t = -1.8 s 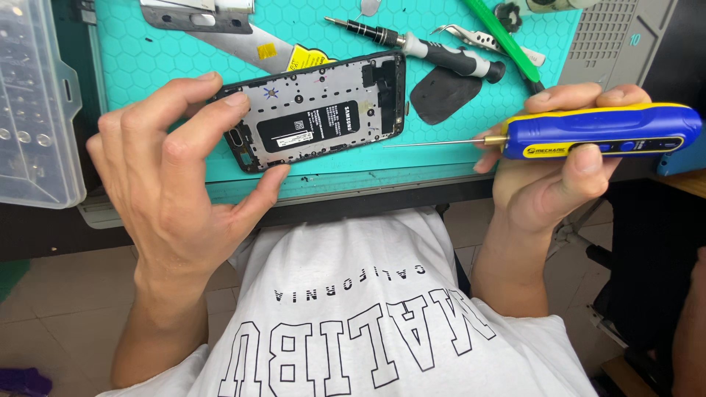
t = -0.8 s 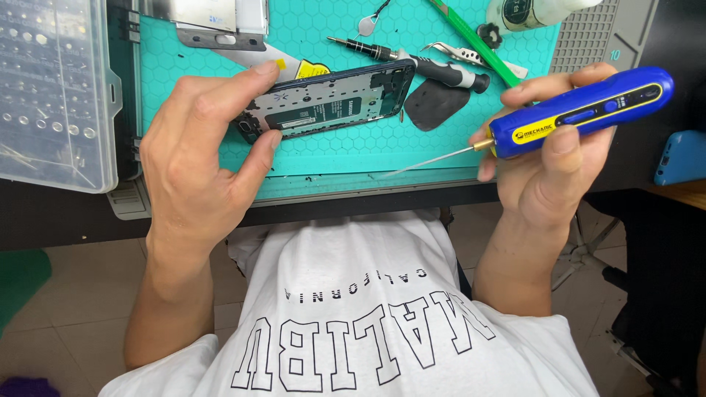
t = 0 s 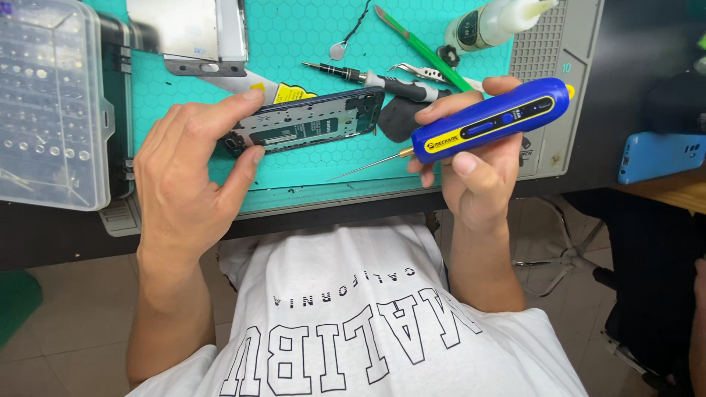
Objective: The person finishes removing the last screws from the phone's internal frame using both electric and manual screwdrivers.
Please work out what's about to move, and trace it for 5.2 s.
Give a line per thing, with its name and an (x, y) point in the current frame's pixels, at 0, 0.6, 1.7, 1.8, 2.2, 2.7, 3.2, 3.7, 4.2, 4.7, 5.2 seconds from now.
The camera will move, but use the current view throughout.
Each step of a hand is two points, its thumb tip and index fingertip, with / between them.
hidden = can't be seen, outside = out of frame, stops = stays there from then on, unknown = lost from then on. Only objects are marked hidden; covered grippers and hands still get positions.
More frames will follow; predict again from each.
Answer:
opened Samsung phone frame: (303, 121) (306, 121) (308, 120) (308, 120) (308, 120) (308, 122) (309, 125) (307, 121) (302, 136) (270, 137) (232, 178)
blue and yellow electric rotary tool: (491, 120) (536, 120) (530, 119) (530, 119) (529, 119) (525, 122) (520, 123) (526, 120) (576, 157) (464, 124) (397, 150)
left hand: (255, 137)/(251, 102) (257, 136)/(251, 99) (260, 132)/(252, 96) (259, 131)/(251, 98) (260, 132)/(253, 99) (262, 134)/(254, 98) (261, 132)/(255, 99) (261, 133)/(254, 96) (284, 149)/(260, 93) (254, 167)/(232, 155) (297, 207)/(260, 138)
right hand: (461, 154)/(483, 92) (513, 130)/(531, 93) (499, 124)/(527, 93) (499, 123)/(525, 93) (501, 123)/(527, 92) (496, 125)/(522, 95) (491, 125)/(515, 96) (507, 126)/(522, 91) (568, 182)/(607, 124) (474, 167)/(493, 132) (400, 194)/(390, 133)

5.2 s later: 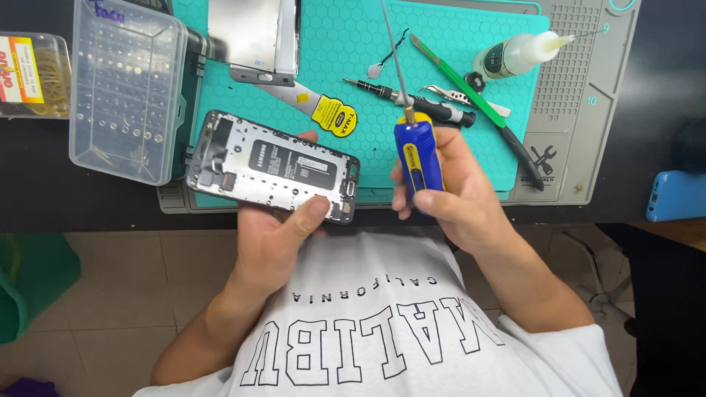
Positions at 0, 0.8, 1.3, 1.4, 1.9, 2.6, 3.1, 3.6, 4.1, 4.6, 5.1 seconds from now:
opened Samsung phone frame: (274, 168) (339, 176) (347, 187) stops
blue and yellow electric rotary tool: (419, 160) (417, 162) (483, 157) (493, 165) (512, 196) (511, 189) (525, 191) (528, 192) stops
left hand: (325, 199)/(300, 138) (318, 166)/(330, 178) (339, 188)/(356, 201) (342, 190)/(356, 200) (343, 188)/(358, 194) (341, 185)/(356, 194) (339, 186)/(355, 194) (341, 186)/(355, 193) stops
right hand: (418, 198)/(415, 145) (394, 186)/(398, 157) (491, 165)/(468, 128) (494, 180)/(479, 136) (516, 207)/(474, 173) (511, 191)/(469, 166) (540, 197)/(484, 167) (541, 196)/(488, 168) (542, 199)/(484, 168) (542, 195)/(484, 163) (541, 193)/(484, 165)

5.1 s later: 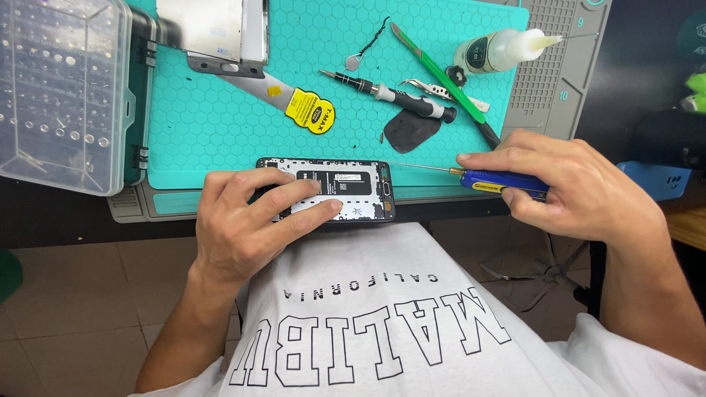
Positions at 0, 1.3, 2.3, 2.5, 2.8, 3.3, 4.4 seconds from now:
opened Samsung phone frame: (324, 191) (294, 122) (320, 152) (319, 160) (322, 154) (321, 157) (325, 171)
blue and yellow electric rotary tool: (506, 184) (452, 163) (562, 152) (555, 148) (554, 145) (532, 137) (526, 157)
left hand: (323, 196)/(336, 203) (279, 131)/(292, 126) (300, 125)/(307, 52) (305, 131)/(295, 71) (306, 129)/(296, 88) (329, 122)/(359, 107) (308, 200)/(299, 182)
right hand: (517, 190)/(463, 162) (444, 183)/(467, 140) (601, 177)/(621, 118) (532, 157)/(607, 123) (540, 156)/(591, 127) (520, 148)/(574, 121) (513, 163)/(546, 138)

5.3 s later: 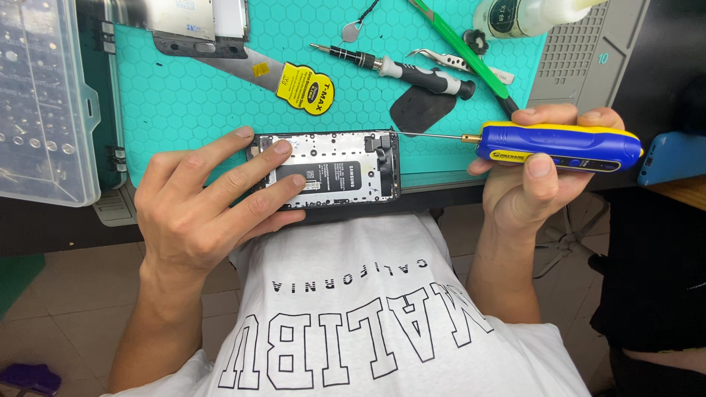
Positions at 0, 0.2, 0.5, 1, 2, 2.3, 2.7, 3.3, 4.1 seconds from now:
opened Samsung phone frame: (324, 169) (324, 169) (326, 170) (325, 171) (303, 117) (307, 123) (320, 135) stops
blue and yellow electric rotary tool: (557, 147) (558, 146) (559, 147) (561, 149) (561, 121) (563, 121) (560, 143) (550, 147) (569, 144)
left hand: (305, 209)/(298, 180) (304, 212)/(298, 179) (304, 212)/(298, 179) (305, 214)/(298, 180) (298, 193)/(274, 161) (299, 181)/(284, 112) (286, 167)/(319, 127) (307, 157)/(315, 140) (307, 154)/(311, 147)
right hand: (541, 154)/(582, 124) (543, 153)/(582, 122) (542, 154)/(583, 122) (545, 155)/(586, 125) (568, 142)/(592, 82) (545, 134)/(583, 82) (536, 151)/(577, 110) (533, 155)/(567, 118) (553, 152)/(586, 115)

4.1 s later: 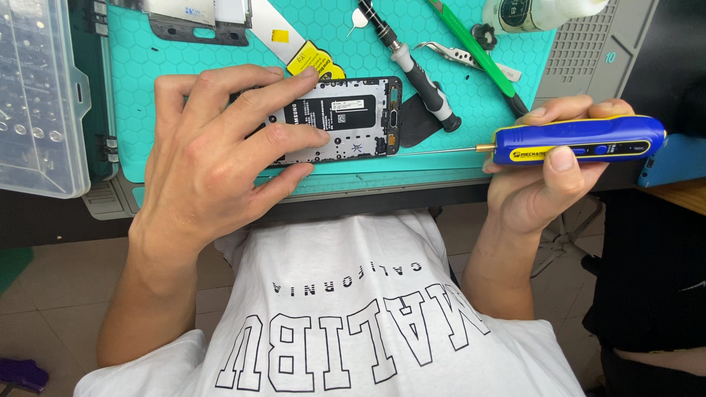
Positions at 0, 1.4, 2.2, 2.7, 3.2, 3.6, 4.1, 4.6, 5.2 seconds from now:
blue and yellow electric rotary tool: (577, 140) (573, 142) (562, 128) (574, 141) (579, 147) (578, 147) (577, 145) stops
left hand: (309, 145)/(313, 137) (311, 149)/(314, 140) (279, 92)/(340, 99) (287, 94)/(336, 109) (288, 94)/(335, 112) (282, 94)/(331, 120) stops
right hand: (561, 148)/(595, 110) (559, 149)/(590, 110) (560, 129)/(604, 72) (544, 143)/(612, 95) (538, 139)/(615, 107) (538, 145)/(612, 111) (537, 141)/(603, 109) stops

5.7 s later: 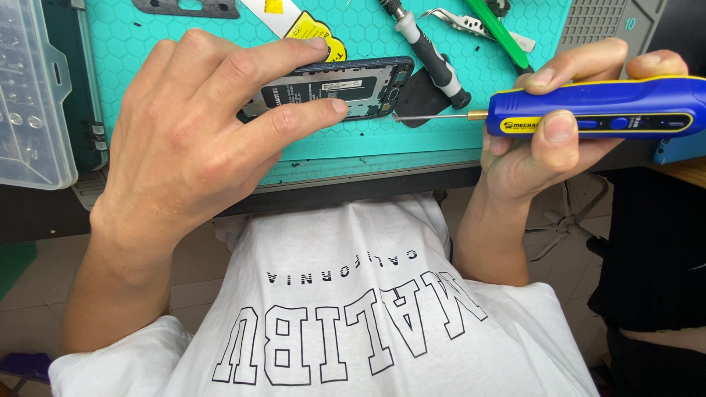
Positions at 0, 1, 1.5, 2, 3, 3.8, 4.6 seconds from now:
opened Samsung phone frame: (323, 93) (324, 94) (326, 91) (325, 92) (301, 88) (292, 95) (295, 96)
blue and yellow electric rotary tool: (597, 109) (590, 106) (581, 104) (588, 102) (569, 113) (421, 83) (420, 83)
left hand: (267, 71)/(332, 102) (273, 70)/(329, 104) (280, 70)/(333, 102) (278, 68)/(329, 104) (220, 90)/(302, 81) (228, 88)/(288, 53) (232, 84)/(295, 65)
right hand: (561, 111)/(627, 69) (557, 107)/(620, 71) (546, 108)/(604, 65) (563, 103)/(623, 56) (555, 129)/(602, 57) (380, 112)/(415, 46) (376, 107)/(408, 49)

